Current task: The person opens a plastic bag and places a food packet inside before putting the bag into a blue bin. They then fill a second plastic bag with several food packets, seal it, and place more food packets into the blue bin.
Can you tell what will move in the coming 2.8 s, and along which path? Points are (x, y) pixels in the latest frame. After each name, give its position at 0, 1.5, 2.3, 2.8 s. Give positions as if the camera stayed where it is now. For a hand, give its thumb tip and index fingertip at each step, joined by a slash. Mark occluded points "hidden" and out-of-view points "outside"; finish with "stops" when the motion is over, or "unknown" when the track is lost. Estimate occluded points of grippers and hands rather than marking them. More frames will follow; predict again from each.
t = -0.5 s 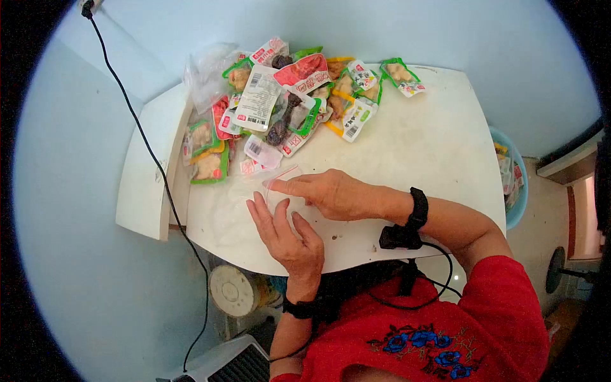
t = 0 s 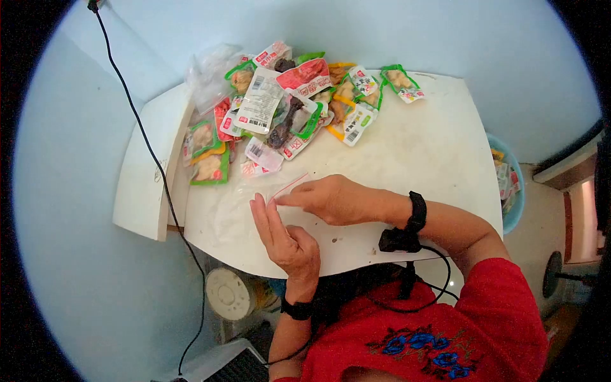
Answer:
green and white food packet: (368, 88) (365, 86) (420, 127) (431, 148)
right hand: (311, 211)/(284, 201) (362, 80)/(378, 79) (435, 133)/(434, 128) (440, 160)/(432, 144)

